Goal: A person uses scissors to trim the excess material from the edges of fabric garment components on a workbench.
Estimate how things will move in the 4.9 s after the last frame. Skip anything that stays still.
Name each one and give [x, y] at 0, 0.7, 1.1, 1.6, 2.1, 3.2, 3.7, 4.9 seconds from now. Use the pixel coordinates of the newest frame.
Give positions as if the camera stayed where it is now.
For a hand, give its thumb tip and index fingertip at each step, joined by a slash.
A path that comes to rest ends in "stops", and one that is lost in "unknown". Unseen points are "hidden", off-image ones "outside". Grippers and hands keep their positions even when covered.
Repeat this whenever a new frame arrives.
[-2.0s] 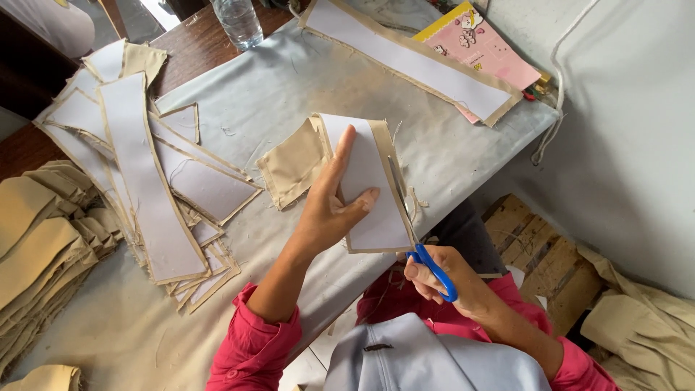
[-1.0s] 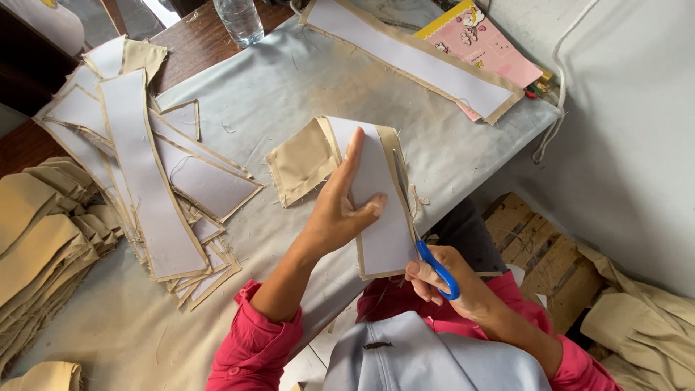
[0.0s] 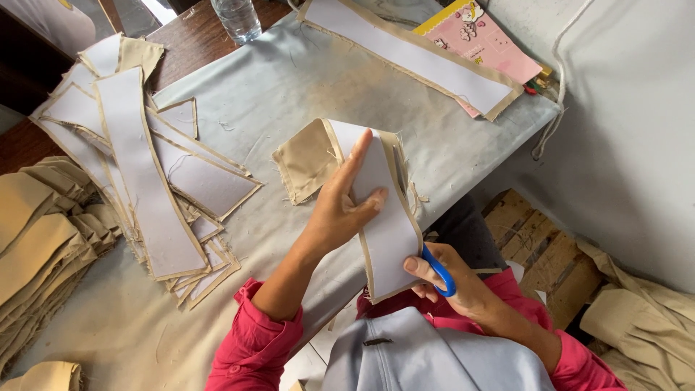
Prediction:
blue-handled scissors: [422, 245] [414, 230] [411, 225] [413, 230] [415, 229] [407, 226] [358, 187] [357, 174]
beige fabric piece with white interfacing: [371, 168] [372, 174] [376, 179] [381, 185] [383, 187] [384, 212] [330, 187] [325, 183]
left hand: [383, 195]/[371, 132] [380, 202]/[374, 140] [385, 210]/[375, 138] [389, 211]/[375, 138] [390, 210]/[375, 135] [376, 196]/[370, 136] [324, 172]/[285, 103] [313, 162]/[276, 94]
right hand: [404, 260]/[407, 277] [402, 265]/[402, 276] [405, 263]/[404, 274] [405, 262]/[404, 277] [405, 260]/[399, 270] [391, 257]/[403, 272] [353, 217]/[372, 231] [355, 207]/[361, 219]

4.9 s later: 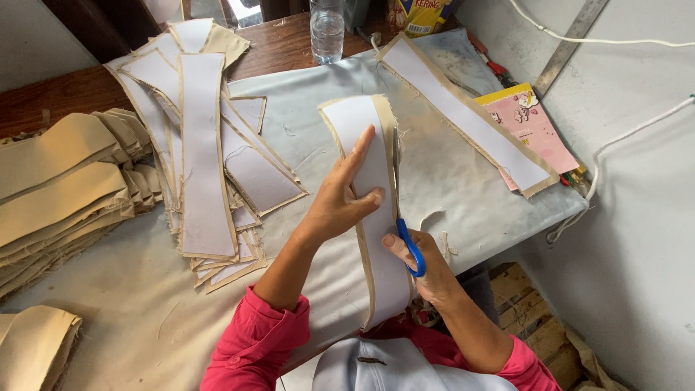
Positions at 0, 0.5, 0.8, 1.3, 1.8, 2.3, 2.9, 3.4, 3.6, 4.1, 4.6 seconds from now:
blue-handled scissors: [399, 211] [401, 214] [402, 217] [403, 219] [408, 221] [408, 223] [413, 222] [413, 224] [414, 225] [425, 221] [437, 218]
beige fabric piece with white interfacing: [376, 212] [379, 214] [381, 217] [381, 218] [383, 221] [383, 222] [388, 226] [388, 226] [388, 227] [396, 243] [403, 251]
left hand: [379, 191]/[371, 123] [383, 194]/[375, 124] [383, 196]/[376, 127] [384, 195]/[376, 126] [387, 191]/[384, 130] [386, 194]/[382, 127] [384, 199]/[391, 141] [384, 198]/[390, 137] [385, 203]/[394, 143] [395, 217]/[414, 164] [400, 227]/[423, 176]
right hand: [389, 240]/[391, 253] [386, 241]/[392, 253] [390, 245]/[397, 259] [383, 244]/[389, 256] [391, 244]/[390, 255] [382, 238]/[383, 250] [392, 241]/[393, 254] [385, 236]/[389, 252] [390, 238]/[393, 256] [402, 240]/[403, 261] [412, 231]/[410, 253]

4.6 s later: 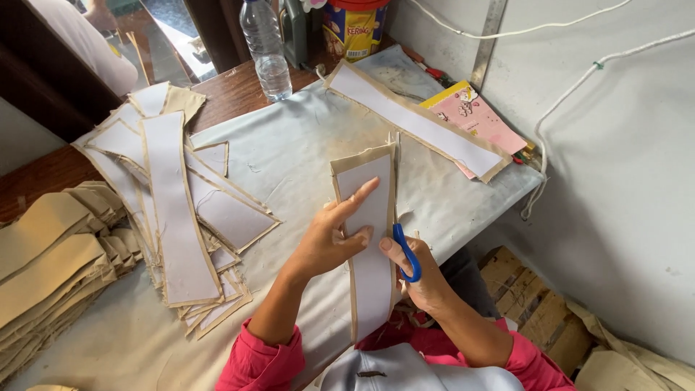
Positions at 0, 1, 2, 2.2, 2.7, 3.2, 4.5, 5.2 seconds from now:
blue-handled scissors: [396, 217] [402, 218] [555, 172] [599, 179] [453, 167] [392, 241] stops
beige fabric piece with white interfacing: [372, 255] [373, 258] [440, 258] [422, 218] [306, 216] [258, 199] [264, 197] [267, 203]
left hand: [366, 233]/[374, 182] [368, 236]/[374, 185] [418, 301]/[426, 227] [372, 240]/[372, 195] [409, 230]/[405, 217] [314, 188]/[322, 175] [330, 187]/[336, 179] [346, 191]/[353, 181]
right hand: [376, 235]/[380, 255] [388, 239]/[390, 262] [489, 188]/[491, 180] [527, 189]/[533, 175] [407, 214]/[412, 232] [384, 281]/[385, 280] [383, 279]/[397, 291] [384, 272]/[396, 287]

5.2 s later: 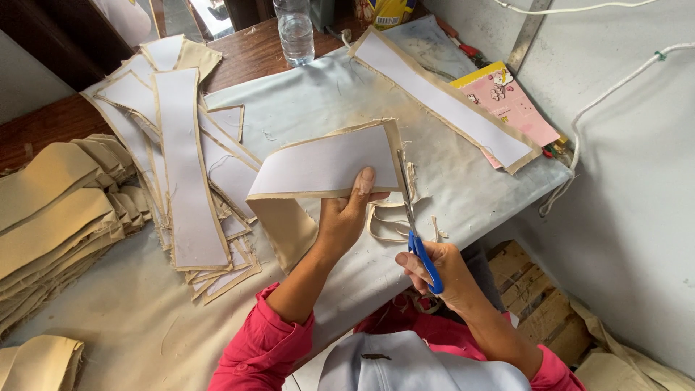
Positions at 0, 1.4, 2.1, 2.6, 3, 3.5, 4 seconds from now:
blue-handled scissors: [412, 224] [420, 217] [410, 245] [411, 245] [468, 247] [480, 251] [488, 252]
beige fabric piece with white interfacing: [285, 174] [294, 178] [268, 159] [264, 155] [260, 146] [285, 158] [347, 152]
left hand: [370, 169]/[376, 159] [388, 183]/[391, 170] [340, 156]/[355, 156] [330, 154]/[346, 156] [339, 141]/[349, 170] [273, 219]/[253, 235] [399, 278]/[389, 260]
right hand: [397, 257]/[408, 273] [405, 250]/[411, 270] [402, 282]/[415, 292] [405, 282]/[417, 293] [456, 282]/[464, 300] [470, 284]/[476, 304] [476, 284]/[480, 304]

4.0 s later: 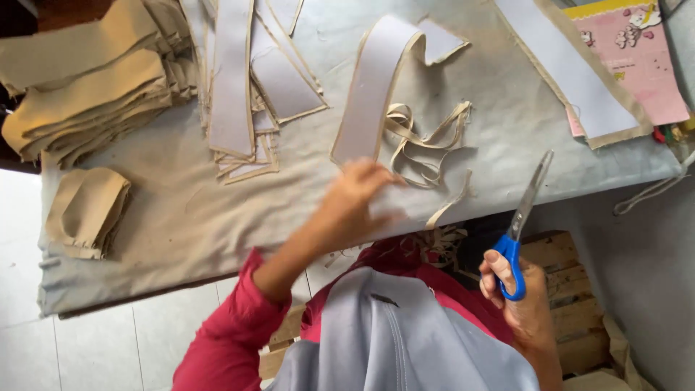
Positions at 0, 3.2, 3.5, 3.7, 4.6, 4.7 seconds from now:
blue-handled scissors: [517, 224] hidden [484, 243] [480, 208] [512, 192] [502, 189]
beige fabric piece with white interfacing: [382, 60] [351, 138] [400, 134] [411, 136] [384, 139] [392, 124]
left hand: [398, 215]/[394, 194] [349, 166]/[326, 140] [381, 169]/[357, 133] [381, 178]/[367, 149] [437, 279]/[436, 235] [412, 237]/[423, 222]

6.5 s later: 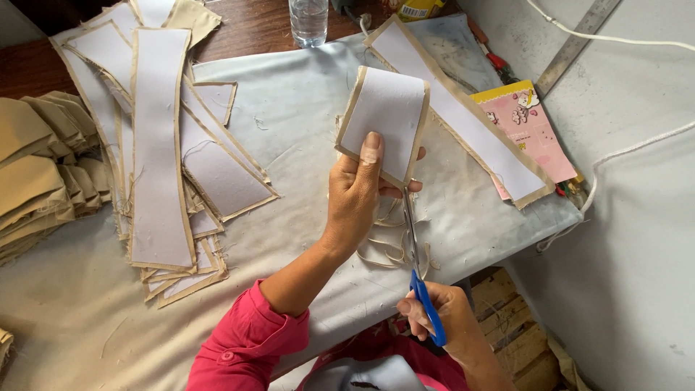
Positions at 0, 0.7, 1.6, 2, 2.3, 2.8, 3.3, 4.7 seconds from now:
blue-handled scissors: [414, 264] [452, 271] [503, 292] [569, 326] [582, 338] [540, 316] [463, 290] [424, 235]
beige fabric piece with white interfacing: [386, 112] [335, 73] [138, 105] stops
beige fabric piece with white interfacing: [456, 113] [456, 113] [456, 113] [456, 113] [458, 117] [349, 92] [309, 155] [304, 169]
bunch of beige fabric trimmings: [386, 237] [386, 237] [389, 226] [503, 355] stops
left hand: [374, 139]/[398, 133] [310, 83]/[334, 91] [354, 218]/[349, 198] [476, 180]/[473, 191] [486, 150]/[486, 161] [344, 90]/[327, 60] [362, 161]/[370, 156] [363, 175]/[403, 186]
right hand: [398, 304]/[423, 320] [429, 304]/[439, 323] [484, 325]/[481, 343] [541, 349]/[532, 368] [551, 358]/[539, 374] [515, 342]/[509, 357] [445, 329]/[443, 334] [400, 266]/[401, 280]

